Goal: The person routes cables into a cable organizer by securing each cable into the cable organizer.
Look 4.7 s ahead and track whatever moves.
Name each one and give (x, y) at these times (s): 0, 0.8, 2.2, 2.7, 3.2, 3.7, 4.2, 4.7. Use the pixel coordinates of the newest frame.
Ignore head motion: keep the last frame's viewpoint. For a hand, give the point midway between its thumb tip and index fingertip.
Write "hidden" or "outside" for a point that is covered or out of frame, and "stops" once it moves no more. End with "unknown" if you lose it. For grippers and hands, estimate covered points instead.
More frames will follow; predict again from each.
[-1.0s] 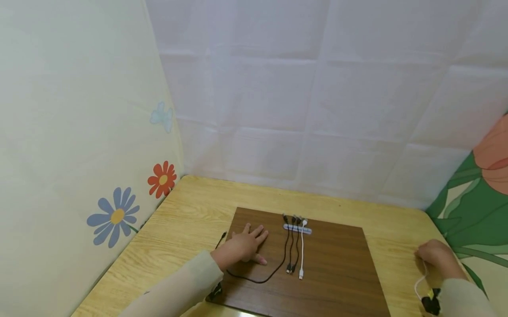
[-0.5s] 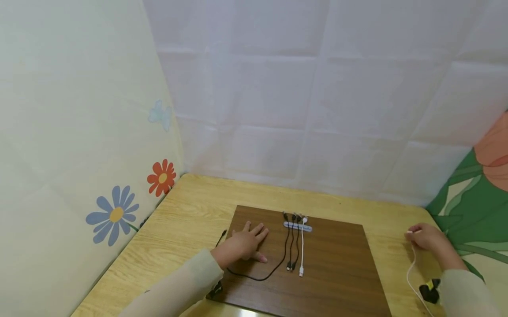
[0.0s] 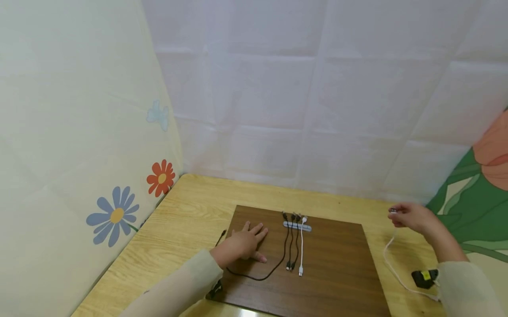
long white USB cable: hidden (350, 227) (309, 234) (305, 229) (311, 234) (314, 248) (311, 258) (312, 260)
left hand: (269, 248) (269, 248) (296, 229) (310, 237) (316, 254) (319, 271) (315, 282) (313, 284)

